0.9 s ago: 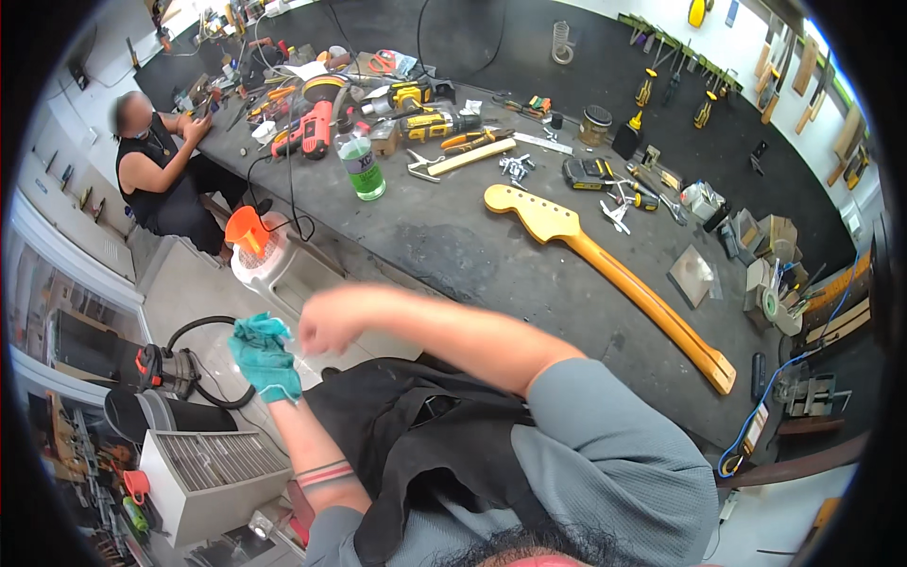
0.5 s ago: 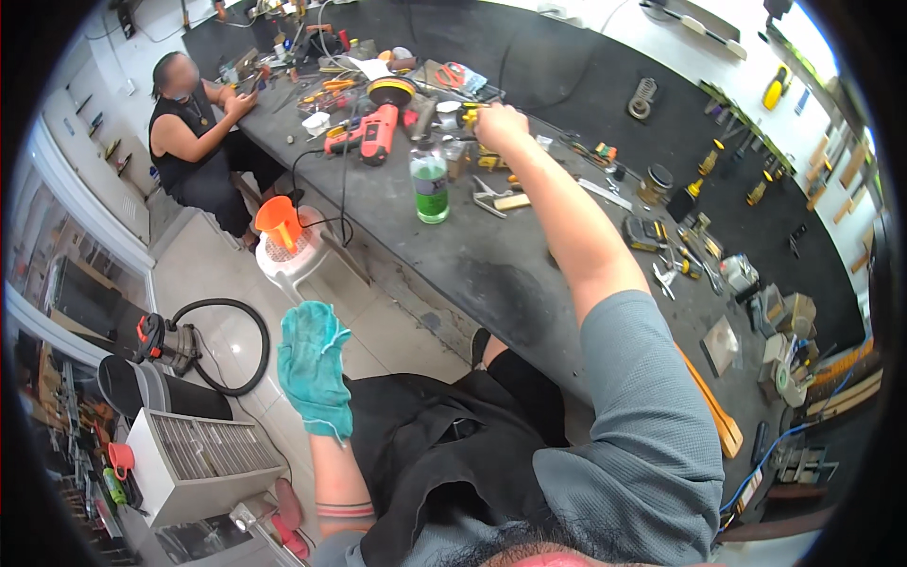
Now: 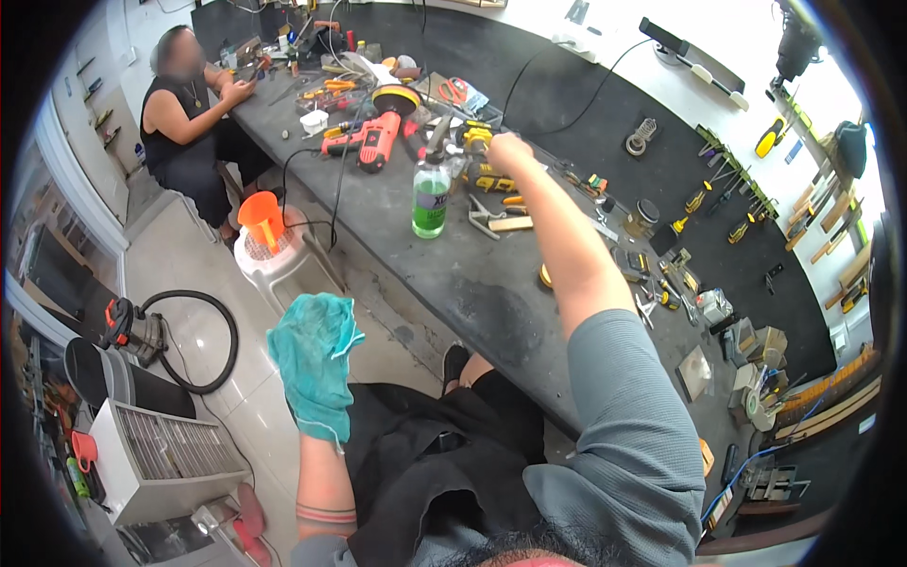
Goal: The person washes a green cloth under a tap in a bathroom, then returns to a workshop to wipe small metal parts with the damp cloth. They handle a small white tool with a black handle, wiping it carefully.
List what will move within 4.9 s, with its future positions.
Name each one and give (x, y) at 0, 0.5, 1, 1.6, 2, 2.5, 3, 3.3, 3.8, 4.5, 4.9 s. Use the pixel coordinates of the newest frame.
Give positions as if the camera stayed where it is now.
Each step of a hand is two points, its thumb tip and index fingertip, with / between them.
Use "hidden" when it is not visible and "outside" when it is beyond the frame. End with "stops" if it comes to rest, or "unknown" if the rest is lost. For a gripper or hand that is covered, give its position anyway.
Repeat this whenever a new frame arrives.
green cloth: (315, 361) (372, 348) (391, 396) (362, 422) (377, 429) (378, 430) (364, 427) (367, 425) (357, 417) (368, 400) (428, 318)
white tool with black handle: hidden (491, 287) (446, 379) (422, 388) (441, 386) (434, 398) (424, 389) (428, 389) (440, 393) (449, 380) (491, 365)
small black round brush head: hidden hidden hidden hidden (401, 391) (409, 396) (392, 378) (396, 374) (386, 375) (390, 356) (427, 322)
left hand: (286, 329)/(311, 303) (368, 304)/(388, 280) (410, 346)/(415, 361) (364, 368)/(382, 373) (416, 398)/(409, 380) (421, 408)/(404, 371) (387, 391)/(369, 365) (387, 393)/(371, 365) (364, 376)/(374, 360) (386, 350)/(399, 350) (450, 287)/(449, 286)
right hand: (491, 152)/(504, 151) (526, 313)/(529, 305) (475, 400)/(474, 381) (454, 398)/(452, 385) (451, 395)/(447, 380) (440, 413)/(434, 395) (433, 410)/(430, 390) (439, 405)/(435, 388) (446, 408)/(436, 401) (462, 389)/(440, 392) (499, 375)/(479, 377)

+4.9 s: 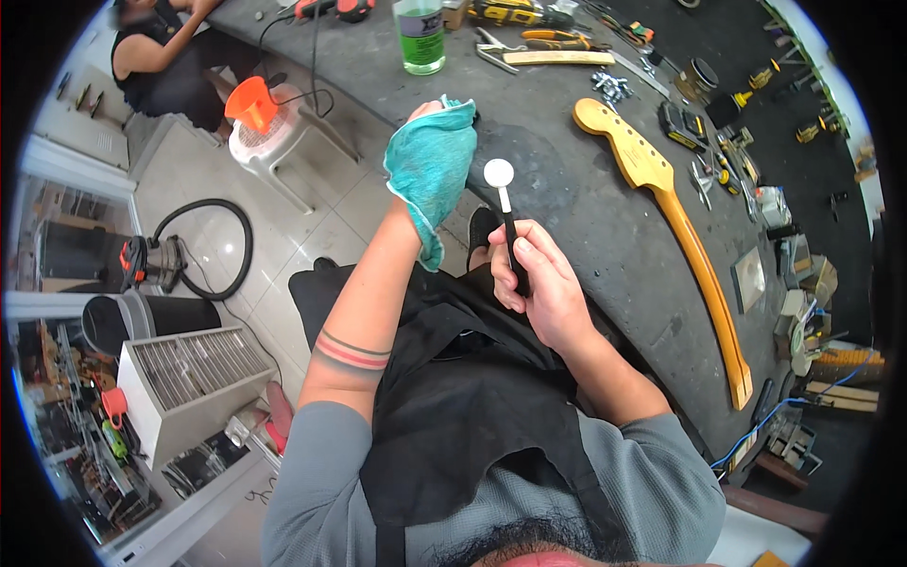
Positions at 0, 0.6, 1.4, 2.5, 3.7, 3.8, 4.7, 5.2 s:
green cloth: (431, 167) (387, 258) (333, 245) (385, 266) (355, 291) (353, 289) (359, 245) (345, 257)
white tool with black handle: (509, 227) (467, 233) (432, 255) (390, 311) (413, 279) (415, 279) (508, 113) (476, 87)
small black round brush head: (418, 168) (489, 115) (489, 115) (489, 115) (489, 115) (489, 115) (489, 115) (459, 173)
left hand: (459, 128)/(457, 127) (444, 228)/(441, 214) (308, 233)/(310, 202) (355, 275)/(357, 250) (354, 271)/(344, 253) (332, 260)/(328, 233) (317, 232)/(340, 207) (305, 250)/(330, 221)
right hand: (520, 241)/(493, 243) (480, 255)/(477, 240) (471, 263)/(450, 278) (443, 297)/(440, 276) (454, 282)/(442, 295) (462, 270)/(444, 295) (539, 133)/(545, 123) (505, 124)/(488, 107)

